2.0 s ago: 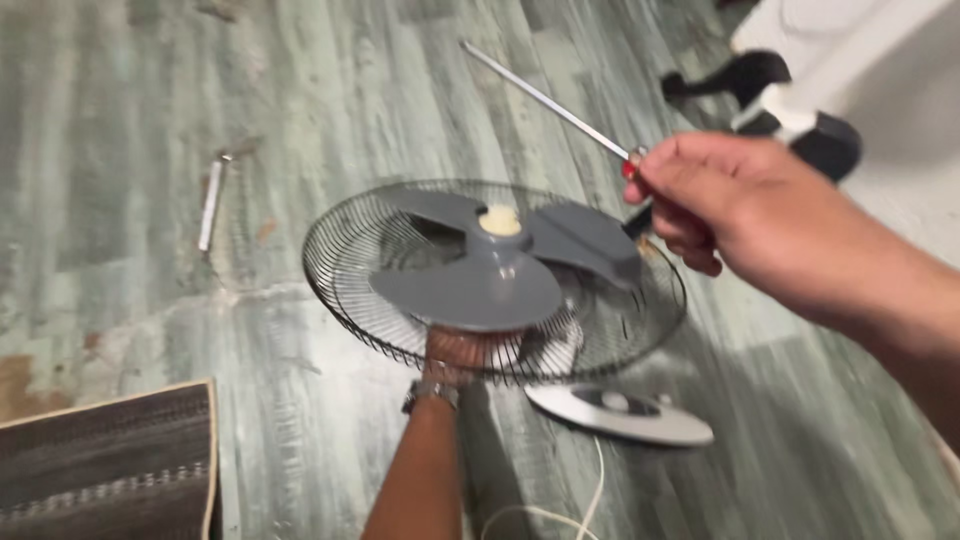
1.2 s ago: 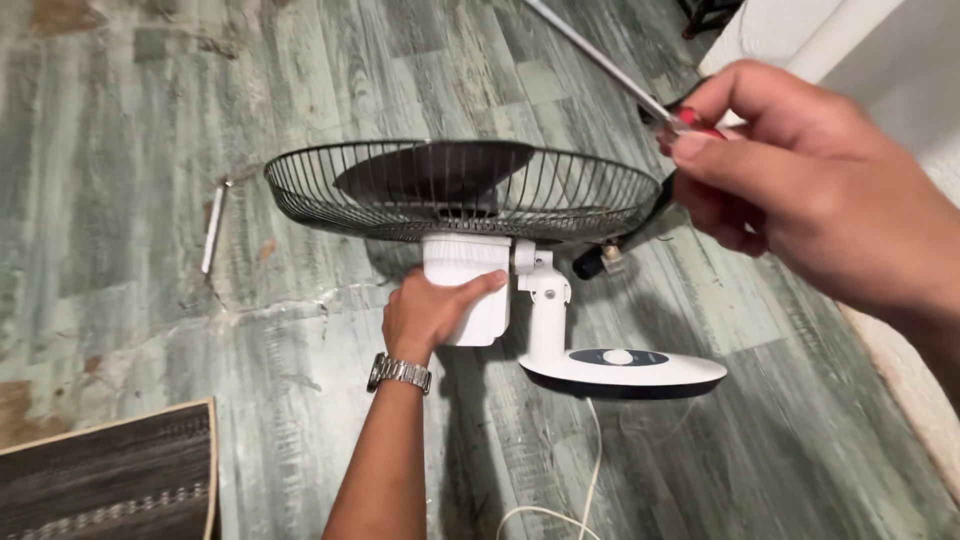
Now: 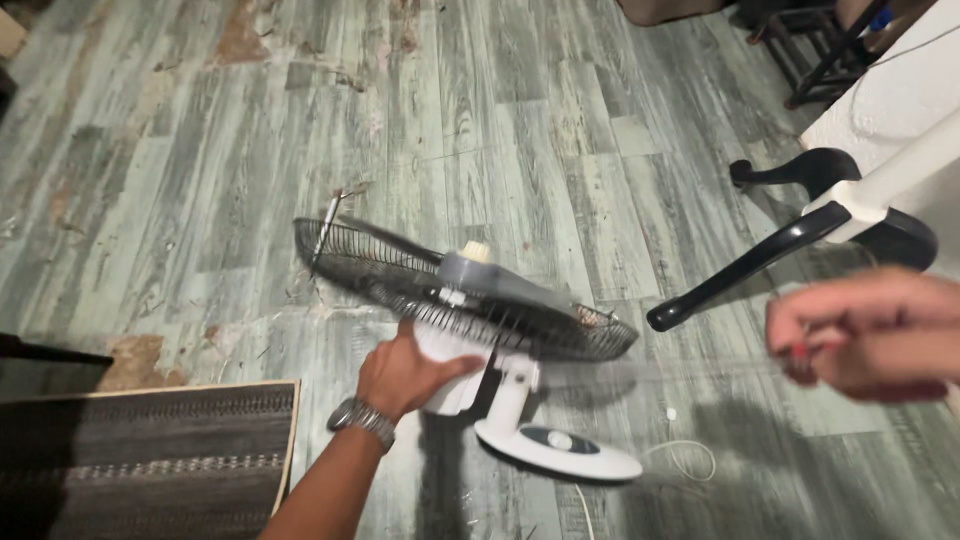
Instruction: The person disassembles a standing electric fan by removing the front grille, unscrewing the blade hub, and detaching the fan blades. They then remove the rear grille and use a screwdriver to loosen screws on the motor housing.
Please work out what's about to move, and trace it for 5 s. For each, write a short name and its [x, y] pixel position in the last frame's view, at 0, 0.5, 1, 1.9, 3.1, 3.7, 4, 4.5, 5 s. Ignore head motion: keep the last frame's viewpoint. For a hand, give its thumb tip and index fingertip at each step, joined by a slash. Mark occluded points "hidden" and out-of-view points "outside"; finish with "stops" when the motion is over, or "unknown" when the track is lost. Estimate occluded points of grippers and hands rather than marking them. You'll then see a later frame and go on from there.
fan body with black wire grille: [468, 322] [474, 388] [480, 375] [477, 383] stops
gray three-blade propeller: [470, 274] [493, 350] [512, 335] [490, 346] [490, 343] [498, 342] [503, 343] [503, 338] [500, 327]
cream blade cap: [475, 252] [502, 327] [520, 317] [496, 330] [497, 328] [502, 326] [506, 325] [505, 319] [501, 313]
red-handled screwdriver: [742, 364] [692, 368] [680, 394] [675, 410] stops
left hand: [482, 366]/[405, 322] [461, 436]/[427, 401] [447, 422]/[431, 416] [501, 359]/[467, 331] [505, 356]/[470, 332] [510, 359]/[475, 335] [510, 359]/[471, 335] [494, 356]/[479, 307] [490, 349]/[479, 301]
right hand: [807, 371]/[806, 362] [708, 380]/[721, 388] [680, 428]/[705, 420] [484, 316]/[515, 317] [492, 302]/[511, 315] [495, 316]/[516, 308] [496, 305]/[515, 308] [520, 308]/[522, 312] [515, 302]/[508, 312]

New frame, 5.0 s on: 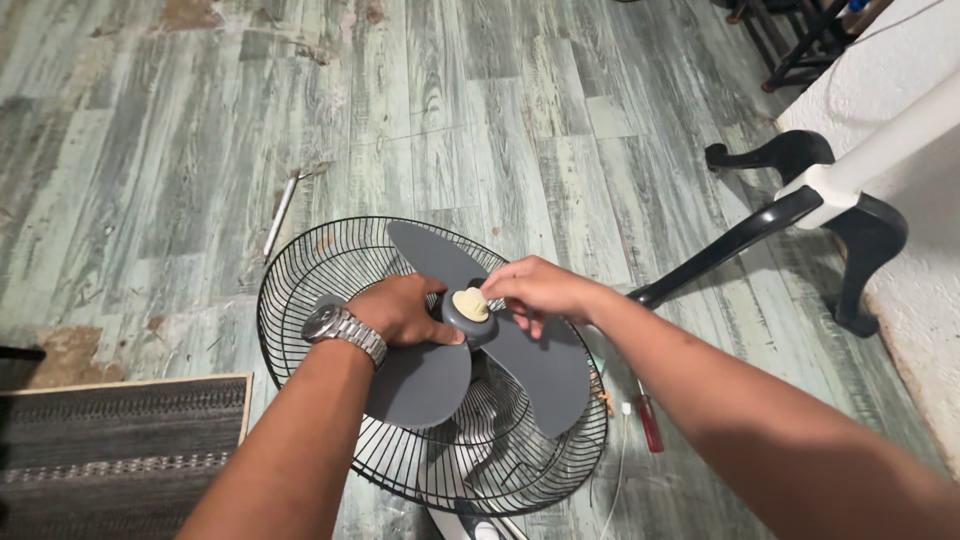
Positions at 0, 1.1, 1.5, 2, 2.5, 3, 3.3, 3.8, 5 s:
fan body with black wire grille: [435, 368] [435, 368] [435, 368] [434, 374] [406, 369] [384, 401] [359, 425] [408, 443] [332, 411]
gray three-blade propeller: [470, 320] [473, 325] [477, 325] [469, 315] [447, 313] [431, 331] [404, 354] [456, 360] [385, 336]
cream blade cap: [471, 305] [475, 288] [471, 312] [516, 275] [572, 317] [571, 306] [545, 347] [554, 368] [558, 340]
left hand: [458, 345]/[447, 291] [462, 349]/[446, 308] [469, 352]/[461, 294] [456, 342]/[448, 291] [426, 327]/[443, 280] [395, 352]/[421, 296] [375, 372]/[387, 322] [433, 389]/[412, 341] [350, 372]/[374, 305]
right hand: [486, 293]/[478, 302] [484, 282]/[490, 283] [473, 293]/[486, 298] [519, 261]/[526, 273] [581, 302]/[596, 307] [569, 286]/[575, 292] [549, 322]/[553, 312] [561, 343]/[554, 320] [560, 335]/[563, 310]

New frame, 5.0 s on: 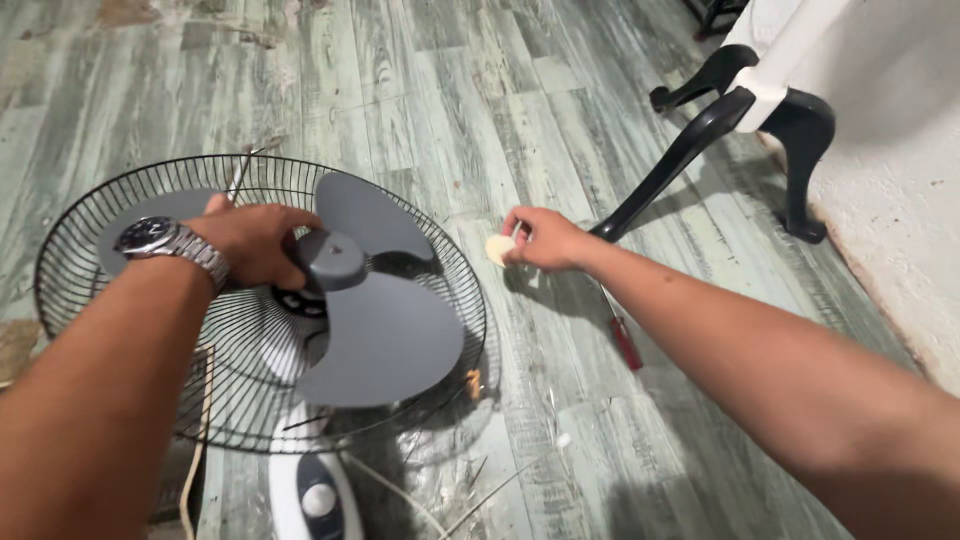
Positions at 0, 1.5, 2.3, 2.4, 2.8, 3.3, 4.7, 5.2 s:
fan body with black wire grille: [278, 312] [243, 325] [249, 334] [254, 335] [273, 336] [266, 346] [312, 355] [312, 355]
gray three-blade propeller: [333, 261] [318, 264] [322, 272] [332, 271] [334, 274] [332, 300] [375, 300] [375, 304]
cream blade cap: [499, 249] [530, 302] stops
left hand: [299, 291]/[320, 235] [320, 318]/[316, 235] [195, 216]/[83, 157] [153, 182]/[93, 176] [119, 250]/[117, 221] [98, 244]/[121, 216] [369, 294]/[337, 270] [379, 301]/[335, 267]
right hand: [508, 263]/[509, 241] [314, 305]/[316, 233] [321, 310]/[311, 243] [326, 310]/[316, 244] [335, 312]/[322, 249] [355, 321]/[307, 278] [387, 287]/[384, 290] [386, 296]/[385, 293]

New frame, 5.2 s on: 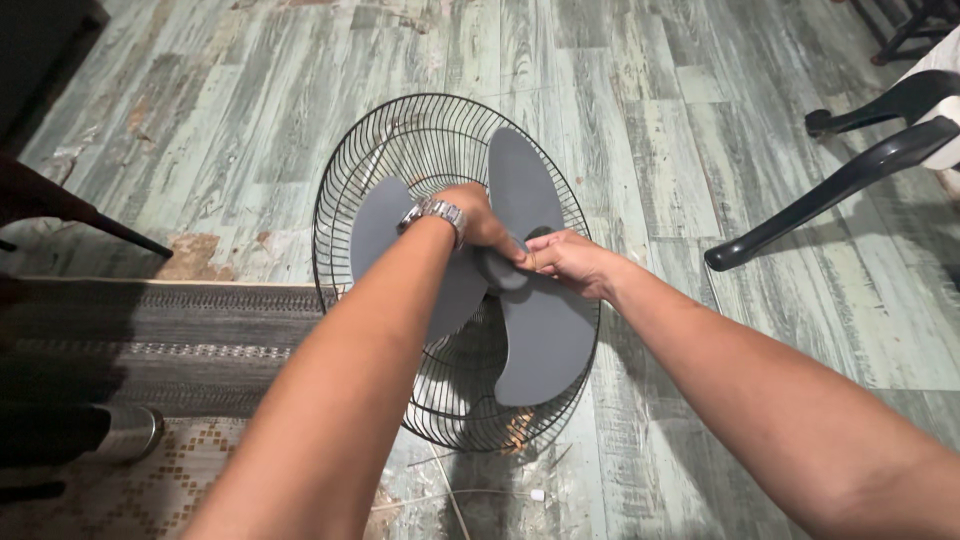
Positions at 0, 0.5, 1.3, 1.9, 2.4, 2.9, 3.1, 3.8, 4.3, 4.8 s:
gray three-blade propeller: [507, 270] [514, 271] [554, 266] [636, 178] [750, 96] [697, 29] [689, 24] [643, 42] [620, 16] outside
left hand: [516, 266]/[477, 229] [523, 268]/[483, 227] [524, 241]/[516, 245] [624, 226]/[604, 184] [704, 167]/[744, 133] [680, 44]/outside [669, 46]/outside [593, 63]/outside [573, 26]/[476, 20] outside
right hand: [518, 264]/[515, 263] [526, 267]/[521, 263] [576, 253]/[572, 242] [703, 148]/[718, 110] [824, 63]/[778, 93] [769, 26]/[755, 27] [751, 7]/[742, 44] [661, 91]/[650, 96] [657, 50]/[638, 71] outside

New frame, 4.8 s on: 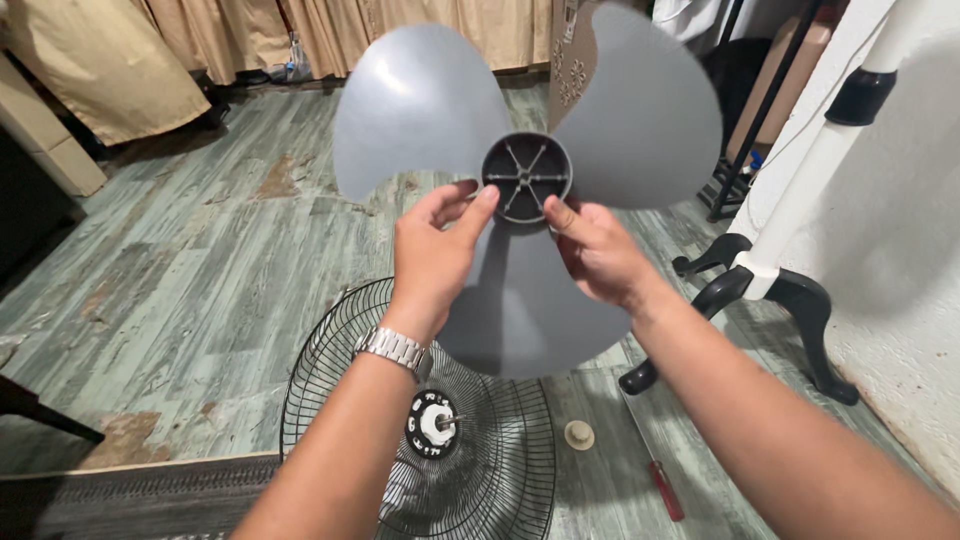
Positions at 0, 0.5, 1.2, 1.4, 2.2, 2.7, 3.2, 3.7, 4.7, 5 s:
gray three-blade propeller: [526, 179] [510, 173] [504, 176] [496, 184] [496, 190] [490, 198] [506, 219] [569, 296] [697, 498] [711, 488]
left hand: [489, 196]/[478, 189] [489, 188]/[493, 197] [486, 184]/[481, 212] [475, 195]/[472, 213] [481, 202]/[478, 214] [480, 209]/[475, 225] [493, 233]/[482, 261] [443, 356]/[431, 342] [344, 343]/[327, 313] [339, 336]/[333, 308]
right hand: [559, 200]/[534, 216] [539, 195]/[532, 213] [540, 179]/[531, 217] [523, 185]/[503, 214] [530, 189]/[522, 231] [523, 200]/[532, 243] [534, 218]/[548, 250] [573, 326]/[578, 303] [683, 499]/[680, 486] [681, 498]/[684, 488]

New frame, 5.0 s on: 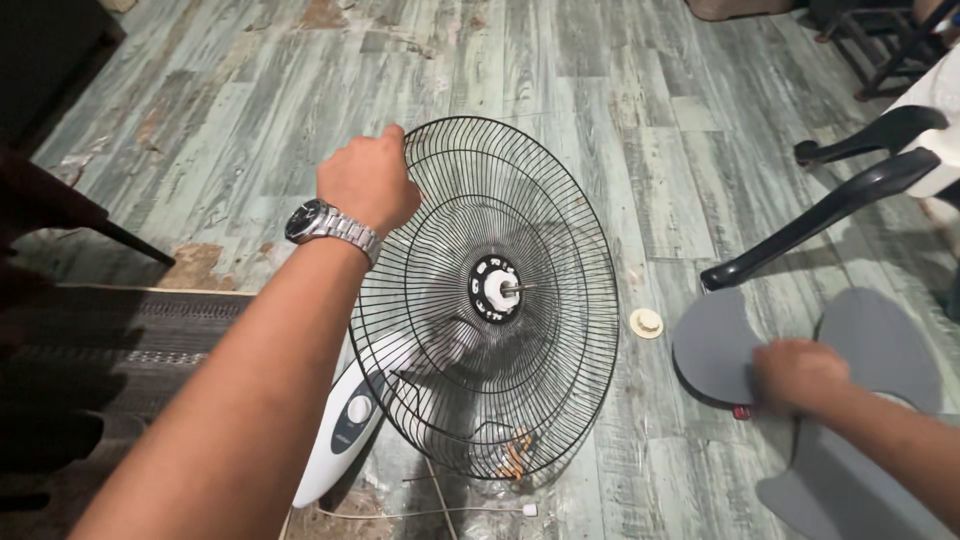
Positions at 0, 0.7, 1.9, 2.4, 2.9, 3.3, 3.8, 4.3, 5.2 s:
left hand: [400, 184]/[392, 149] [475, 335]/[493, 241] [477, 336]/[496, 248] [477, 336]/[488, 256] [477, 340]/[498, 253] [477, 346]/[502, 246] [475, 340]/[497, 244] [473, 342]/[495, 246] [477, 345]/[502, 254]
right hand: [758, 391]/[762, 381] [486, 293]/[516, 269] [496, 305]/[513, 280] [486, 299]/[481, 271] [517, 310]/[500, 266] [500, 310]/[505, 269] [500, 307]/[498, 266] [495, 301]/[518, 270] [509, 304]/[521, 285]

